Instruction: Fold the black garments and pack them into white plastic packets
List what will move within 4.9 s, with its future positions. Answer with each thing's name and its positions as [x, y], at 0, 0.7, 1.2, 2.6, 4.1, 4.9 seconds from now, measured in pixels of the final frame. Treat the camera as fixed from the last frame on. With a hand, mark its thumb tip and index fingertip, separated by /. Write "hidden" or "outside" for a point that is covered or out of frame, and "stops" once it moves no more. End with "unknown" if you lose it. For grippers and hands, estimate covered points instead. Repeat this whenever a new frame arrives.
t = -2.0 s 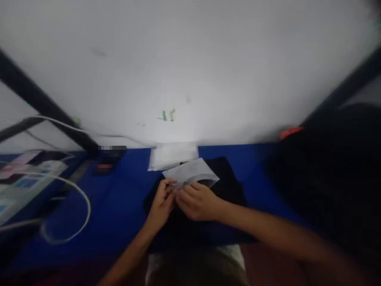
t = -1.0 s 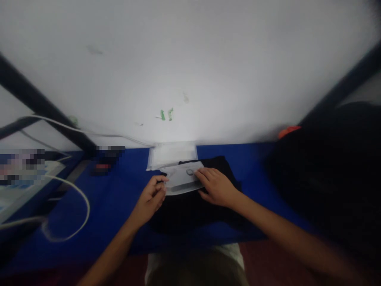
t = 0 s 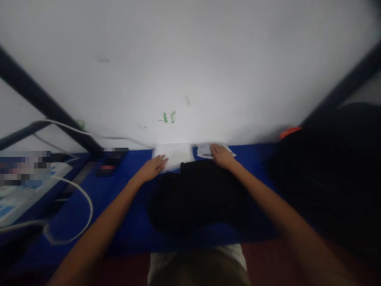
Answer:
black garment: [196, 199] [195, 200] [195, 205] [200, 208] [198, 207] [192, 204]
left hand: [166, 166]/[168, 161] [183, 240]/[191, 200] [180, 251]/[188, 209] [164, 202]/[168, 193] [182, 223]/[188, 222] [147, 172]/[143, 170]
right hand: [212, 155]/[211, 147] [205, 212]/[201, 180] [229, 226]/[219, 204] [240, 196]/[233, 191] [239, 201]/[237, 203] [225, 200]/[220, 193]

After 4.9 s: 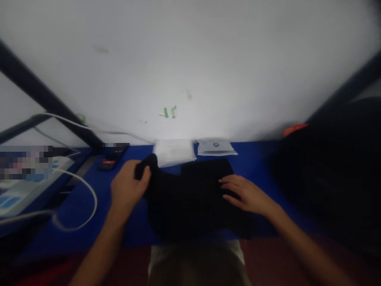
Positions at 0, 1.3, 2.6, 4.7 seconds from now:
black garment: [192, 200] [199, 200] [192, 197] [195, 181]
left hand: [147, 167]/[144, 165] [192, 206]/[199, 195] [170, 173]/[172, 169] [187, 193]/[201, 176]
right hand: [226, 197]/[221, 190] [217, 199]/[212, 196] [198, 211]/[180, 188] [191, 176]/[186, 176]

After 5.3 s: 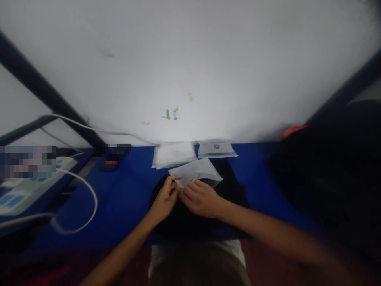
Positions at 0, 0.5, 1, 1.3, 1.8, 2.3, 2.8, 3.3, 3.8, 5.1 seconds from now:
white plastic packet with logo: [196, 173] [197, 174] [186, 179] [186, 177] [214, 144] [216, 146] stops
left hand: [180, 186]/[180, 179] [183, 189]/[183, 182] [168, 187]/[168, 183] [168, 189]/[163, 178] [191, 228]/[197, 199] [193, 236]/[200, 199] [169, 236]/[192, 210] [178, 234]/[187, 216] [176, 236]/[187, 219] [162, 187]/[161, 185]
right hand: [184, 199]/[184, 198] [185, 201]/[187, 201] [210, 190]/[208, 184] [188, 180]/[183, 174] [215, 146]/[211, 143] [216, 159]/[213, 142] [218, 225]/[206, 187] [249, 220]/[229, 203] [244, 209]/[233, 203] [234, 180]/[230, 179]

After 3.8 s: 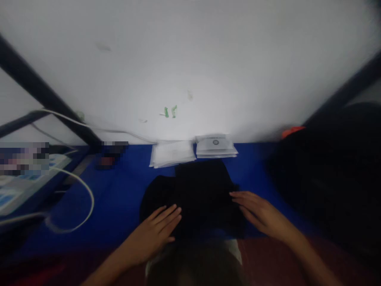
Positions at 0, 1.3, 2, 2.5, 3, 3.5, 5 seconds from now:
black garment: [194, 201] [195, 199] [196, 192] [199, 198] [195, 201] [189, 199] [192, 188]
left hand: [173, 236]/[184, 219] [160, 186]/[159, 185] [175, 169]/[176, 169] [180, 188]/[184, 188] [158, 194]/[151, 189] [132, 185]/[128, 191] [176, 172]/[173, 161]
right hand: [242, 209]/[231, 202] [232, 180]/[227, 178] [220, 162]/[219, 163] [239, 178]/[234, 177] [231, 196]/[224, 187] [223, 195]/[218, 179] [214, 198]/[207, 195]

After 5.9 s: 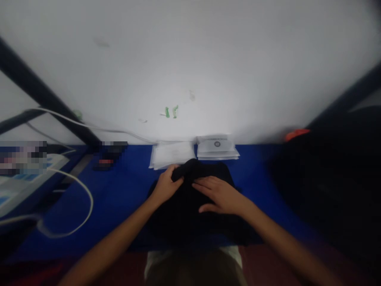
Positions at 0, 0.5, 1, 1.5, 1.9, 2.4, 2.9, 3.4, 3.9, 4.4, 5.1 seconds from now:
white plastic packet with logo: [173, 153] [173, 153] [173, 153] [173, 152] [184, 161] [193, 169] [183, 176] [179, 181] [182, 184] [178, 187] [180, 179]
black garment: [190, 187] [195, 190] [195, 183] [196, 181] [188, 180] [195, 184] hidden hidden hidden hidden hidden
left hand: [181, 176]/[182, 171] [190, 203]/[197, 188] [170, 165]/[171, 161] [163, 162]/[170, 159] [170, 178]/[178, 168] [178, 192]/[196, 175] [183, 193]/[203, 180] [175, 203]/[179, 196] [177, 200]/[173, 194] [161, 197]/[158, 196] [162, 210]/[159, 194]
right hand: [199, 213]/[192, 186] [207, 203]/[197, 182] [204, 194]/[183, 180] [202, 186]/[188, 178] [203, 196]/[187, 183] [207, 187]/[197, 177] [192, 189]/[191, 189] [184, 197]/[178, 188] [185, 218]/[179, 215] [208, 188]/[204, 189] [191, 179]/[184, 175]

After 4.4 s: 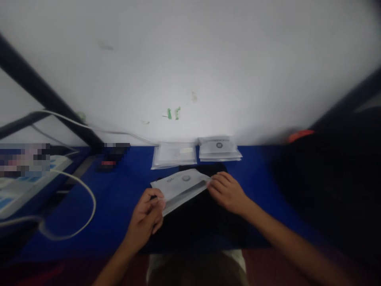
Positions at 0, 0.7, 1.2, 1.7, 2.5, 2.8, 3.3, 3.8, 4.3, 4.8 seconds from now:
white plastic packet with logo: [180, 188] [183, 181] [217, 147] [219, 146] [218, 169] [218, 169] [218, 169] [215, 169] [215, 163] [218, 144]
left hand: [164, 199]/[160, 198] [165, 212]/[162, 196] [195, 242]/[200, 206] [192, 238]/[204, 204] [167, 222]/[183, 213] [160, 230]/[178, 219] [165, 187]/[167, 179] [192, 197]/[196, 188] [194, 208]/[206, 195] [193, 211]/[206, 197]
right hand: [210, 190]/[206, 191] [193, 181]/[186, 177] [212, 158]/[210, 144] [211, 156]/[209, 142] [249, 226]/[227, 202] [255, 229]/[236, 213] [241, 185]/[239, 180] [217, 184]/[212, 159] [219, 169]/[214, 156] [225, 145]/[216, 135]

